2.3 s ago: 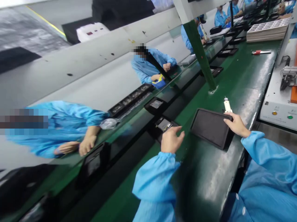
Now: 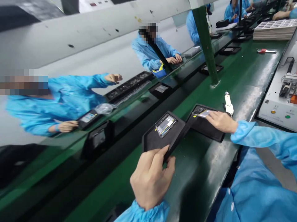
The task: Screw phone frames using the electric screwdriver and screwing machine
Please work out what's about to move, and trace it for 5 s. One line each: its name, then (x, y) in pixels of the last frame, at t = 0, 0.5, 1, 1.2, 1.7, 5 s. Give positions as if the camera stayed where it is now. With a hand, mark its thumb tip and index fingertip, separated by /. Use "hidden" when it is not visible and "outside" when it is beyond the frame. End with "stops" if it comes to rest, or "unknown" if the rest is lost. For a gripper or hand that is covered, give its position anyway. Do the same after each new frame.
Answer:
black foam tray: (165, 136) (171, 132) (197, 125) (198, 126) (197, 121) (147, 150)
phone frame with yellow tab: (203, 114) (201, 123) stops
phone frame with yellow tab: (166, 125) (173, 122) (199, 119) (199, 120) (219, 105) hidden
left hand: (167, 155)/(170, 147) (177, 152)/(181, 147) (214, 142)/(217, 138) (208, 138)/(205, 134) (216, 119)/(213, 118) (159, 168)/(140, 173)
right hand: (211, 121)/(208, 118) (212, 119)/(215, 118) (201, 130)/(205, 121) (201, 130)/(203, 124) (206, 114)/(213, 91) (254, 117)/(257, 117)

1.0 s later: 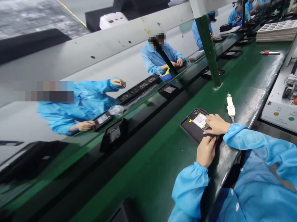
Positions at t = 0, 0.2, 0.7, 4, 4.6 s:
black foam tray: (199, 126) (199, 127) (198, 122) (153, 150) (143, 158)
phone frame with yellow tab: (200, 120) (200, 121) (215, 109) hidden hidden
left hand: (215, 144)/(218, 139) (209, 139)/(207, 135) (218, 120)/(214, 120) (163, 167)/(146, 171) (156, 174)/(137, 181)
right hand: (203, 131)/(207, 122) (203, 132)/(205, 125) (207, 116)/(214, 93) (255, 119)/(258, 119) (208, 129)/(204, 121)

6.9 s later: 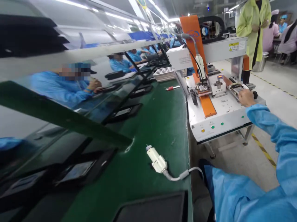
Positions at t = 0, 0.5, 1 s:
phone frame with yellow tab: (239, 91) (214, 124) (166, 188)

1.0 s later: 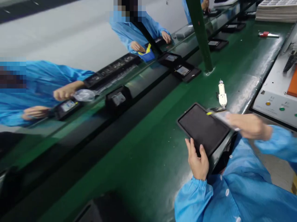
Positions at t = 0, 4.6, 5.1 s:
phone frame with yellow tab: (223, 117) (194, 123) (194, 123)
left hand: (200, 147)/(191, 138) (188, 136)/(182, 131) (185, 143)/(182, 135)

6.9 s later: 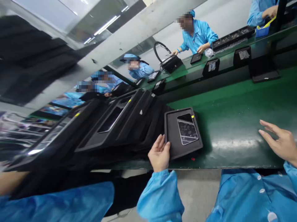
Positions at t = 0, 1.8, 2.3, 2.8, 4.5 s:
stack of black trays with phone on top: (184, 132) (187, 126) (188, 125) (107, 107) hidden
left hand: (172, 139)/(164, 134) (175, 145)/(181, 143) (181, 138)/(183, 136) (49, 145)/(76, 131) (202, 91)/(199, 85)

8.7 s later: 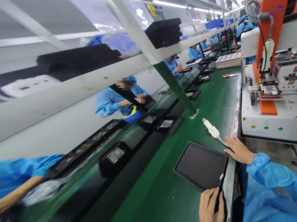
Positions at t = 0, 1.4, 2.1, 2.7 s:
phone frame with yellow tab: (270, 90) (268, 96) (205, 164) (208, 164)
right hand: (225, 149)/(222, 143) (260, 98)/(263, 97) (215, 174)/(212, 170) (222, 158)/(220, 157)

